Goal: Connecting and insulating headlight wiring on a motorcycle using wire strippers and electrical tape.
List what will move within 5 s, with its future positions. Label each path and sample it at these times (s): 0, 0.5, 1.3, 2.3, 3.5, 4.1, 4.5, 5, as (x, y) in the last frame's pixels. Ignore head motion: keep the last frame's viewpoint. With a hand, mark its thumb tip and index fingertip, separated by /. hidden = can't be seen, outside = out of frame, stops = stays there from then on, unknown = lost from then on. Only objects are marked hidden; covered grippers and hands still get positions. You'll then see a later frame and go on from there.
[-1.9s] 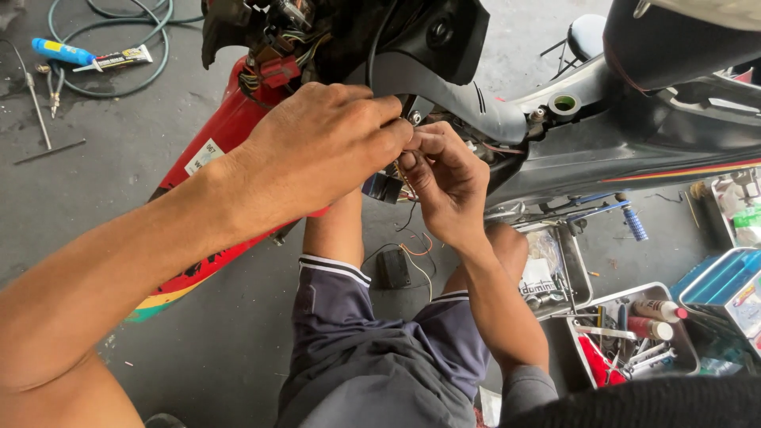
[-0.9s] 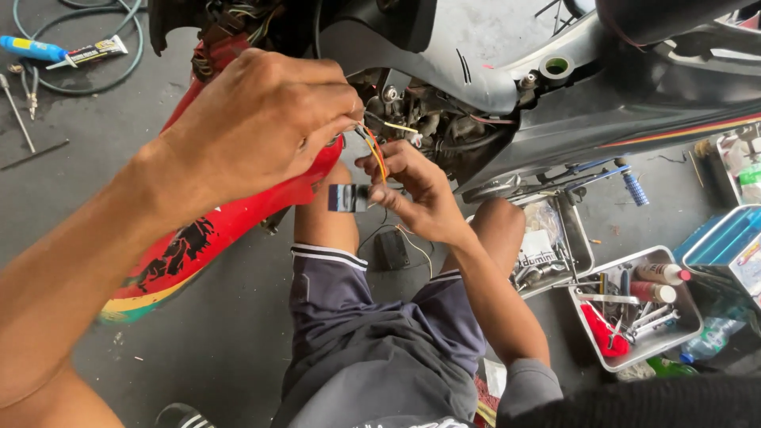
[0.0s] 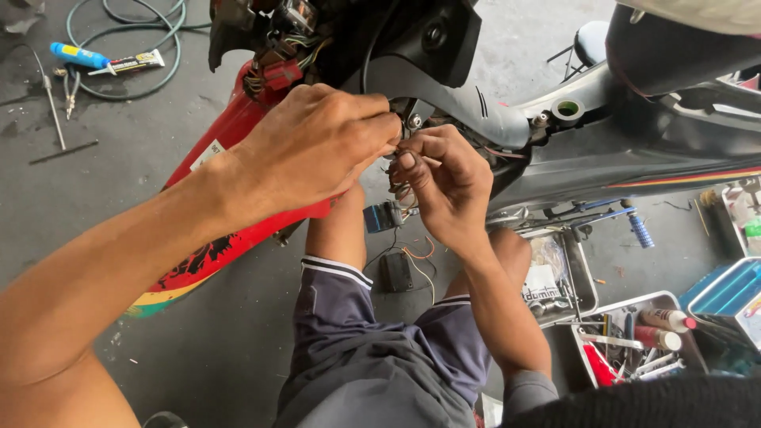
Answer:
small black and blue module with wire harness: (382, 216) (382, 204) (382, 210) (392, 178) (370, 215) (385, 199) (389, 205) (387, 189)
left hand: (371, 133)/(365, 144) (386, 149)/(374, 151) (387, 144)/(378, 149) (377, 137)/(375, 146) (384, 142)/(381, 145) (378, 143)/(374, 140) (375, 131)/(382, 137) (384, 126)/(373, 128)
right hand: (406, 156)/(406, 159) (397, 147)/(399, 161) (398, 171)/(399, 163) (394, 166)/(408, 139) (404, 154)/(415, 158) (401, 148)/(397, 150) (393, 156)/(403, 154) (400, 153)/(402, 147)

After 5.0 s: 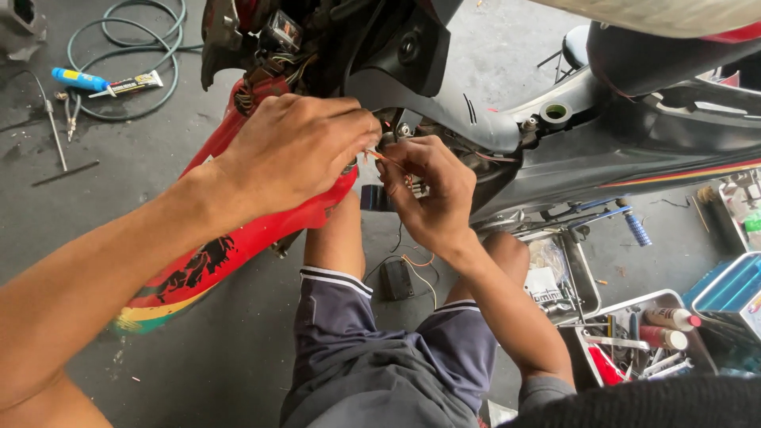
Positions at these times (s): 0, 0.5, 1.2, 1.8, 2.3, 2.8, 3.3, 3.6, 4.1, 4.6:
small black and blue module with wire harness: (376, 197) (370, 197) (370, 195) (376, 201) (374, 233) (382, 182) (370, 208) (376, 233) (379, 188) (368, 227)
left hand: (370, 137)/(360, 139) (370, 160)/(358, 151) (368, 155)/(355, 146) (374, 160)/(370, 155) (369, 160)/(382, 158) (366, 167)/(364, 158) (358, 153)/(359, 158) (366, 157)/(359, 159) (375, 164)/(366, 162) (369, 167)/(370, 162)
right hand: (387, 162)/(389, 156) (382, 162)/(382, 157) (384, 167)/(384, 167) (386, 163)/(390, 165) (389, 162)/(407, 180) (385, 164)/(386, 163) (379, 172)/(384, 183) (386, 173)/(386, 178) (396, 165)/(386, 159) (384, 172)/(394, 187)

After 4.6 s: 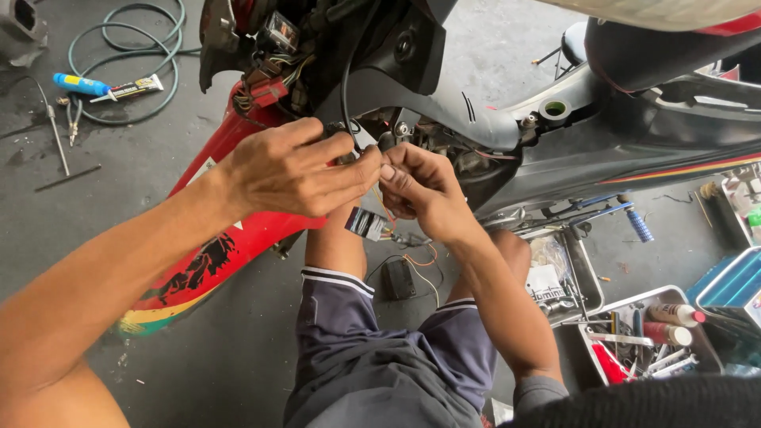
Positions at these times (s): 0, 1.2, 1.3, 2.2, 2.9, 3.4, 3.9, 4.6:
small black and blue module with wire harness: (367, 224) (358, 204) (352, 196) (388, 212) (362, 205) (378, 209) (372, 223) (356, 216)
roll of black electrical tape with green core: (554, 111) (554, 111) (554, 111) (554, 111) (551, 119) (460, 191) (362, 192) (346, 187)
left hand: (367, 164)/(368, 159) (346, 193)/(329, 157) (359, 197)/(343, 166) (346, 167)/(355, 180) (346, 188)/(352, 171) (360, 194)/(369, 164) (340, 190)/(341, 179) (322, 187)/(328, 169)
right hand: (383, 168)/(393, 184) (363, 206)/(353, 189) (358, 210)/(346, 208) (376, 156)/(373, 145) (539, 126)/(545, 106) (489, 214)/(468, 185) (367, 210)/(377, 200) (349, 199)/(362, 196)

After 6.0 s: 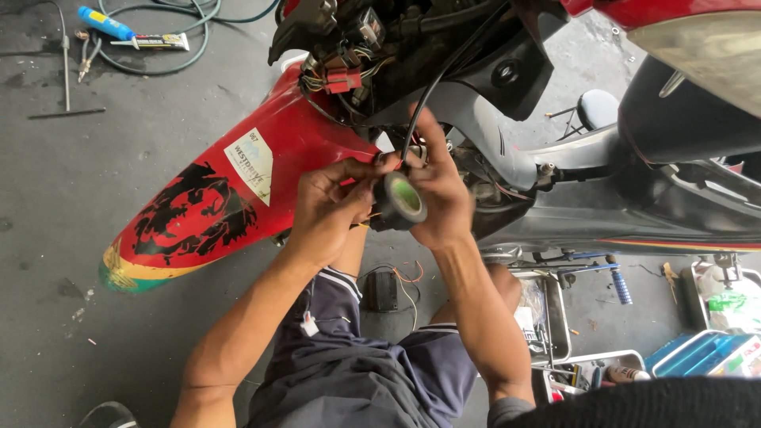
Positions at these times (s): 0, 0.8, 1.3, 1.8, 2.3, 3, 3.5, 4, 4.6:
small black and blue module with wire harness: (383, 220) (392, 207) (385, 203) (380, 200) (383, 206) (394, 205) (382, 201) (395, 207) (385, 203)
roll of black electrical tape with green core: (401, 200) (400, 132) (394, 174) (405, 191) (400, 183) (392, 142) (399, 176) (398, 169) (397, 178)
left hand: (375, 186)/(379, 179) (386, 182)/(385, 177) (367, 165)/(373, 161) (374, 170)/(384, 169) (378, 178)/(384, 177) (381, 178)/(388, 173) (374, 170)/(379, 169) (382, 176)/(387, 172) (374, 173)/(377, 170)
right hand: (416, 172)/(414, 111) (400, 165)/(398, 152) (391, 187)/(417, 130) (415, 206)/(428, 96) (406, 192)/(457, 97) (390, 170)/(439, 98) (380, 199)/(462, 96) (409, 207)/(464, 97) (397, 197)/(401, 162)

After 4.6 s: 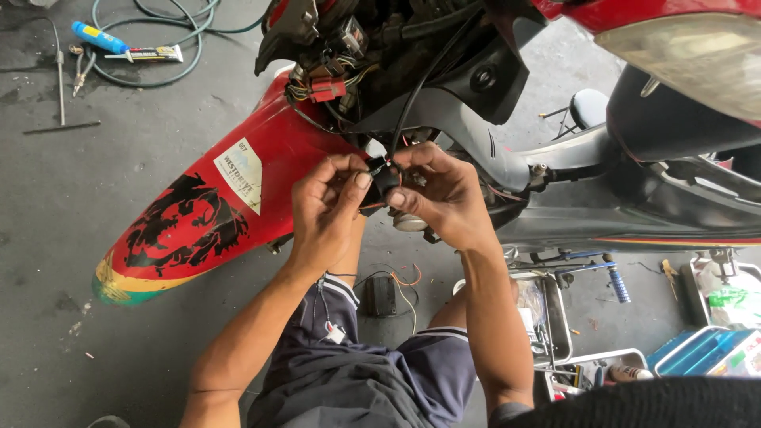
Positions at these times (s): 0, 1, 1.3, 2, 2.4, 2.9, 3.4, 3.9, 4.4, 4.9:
small black and blue module with wire harness: (376, 207) (390, 207) (392, 211) (392, 199) (395, 208) (377, 200) (374, 201) (378, 204) (385, 200) (381, 198)
roll of black electrical tape with green core: (385, 182) (360, 157) (388, 197) (361, 157) (385, 200) (367, 167) (376, 171) (395, 205) (374, 161) (382, 177)
left hand: (364, 177)/(367, 174) (354, 155)/(351, 159) (402, 245)/(397, 216) (400, 189)/(351, 125) (399, 217)/(393, 207) (387, 186)/(341, 126) (391, 200)/(361, 128) (387, 228)/(389, 201) (364, 158)/(363, 151) (401, 206)/(357, 143)
right hand: (387, 201)/(391, 166) (389, 159)/(391, 168) (397, 161)/(398, 171) (394, 168)/(397, 168) (395, 168)/(397, 175) (399, 170)/(396, 179) (395, 178)/(395, 183) (396, 173)/(400, 177) (399, 179)/(400, 187) (399, 179)/(398, 183)

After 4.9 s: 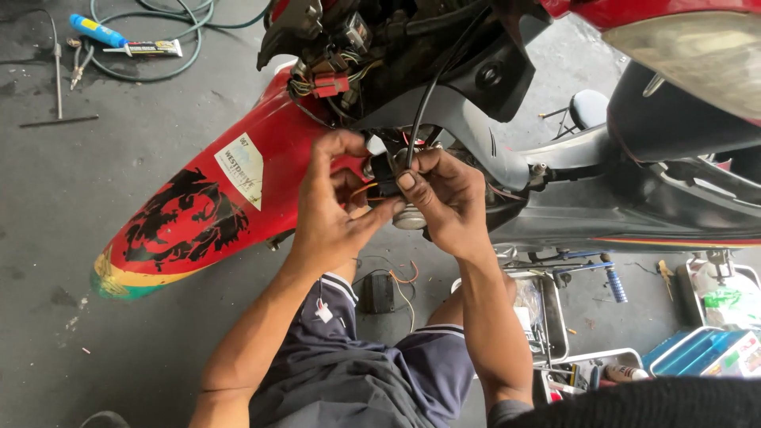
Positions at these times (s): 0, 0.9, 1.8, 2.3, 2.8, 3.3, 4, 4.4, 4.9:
small black and blue module with wire harness: (383, 195) (390, 207) (387, 207) (374, 215) (378, 202) (394, 211) (396, 200) (385, 204) (398, 197)
roll of black electrical tape with green core: (384, 174) (400, 136) (386, 154) (391, 196) (390, 176) (380, 160) (379, 151) (385, 151) (373, 141)
left hand: (403, 203)/(360, 139) (392, 190)/(388, 182) (377, 180)/(381, 178) (380, 172)/(390, 175) (364, 171)/(368, 169) (381, 180)/(386, 179) (374, 176)/(377, 176) (362, 148)/(381, 156) (376, 159)/(368, 145)
right hand: (401, 176)/(401, 180) (407, 167)/(402, 158) (391, 185)/(395, 166) (449, 199)/(433, 111) (386, 203)/(401, 149) (395, 168)/(396, 137) (391, 185)/(397, 163) (396, 180)/(406, 168) (412, 152)/(411, 155)

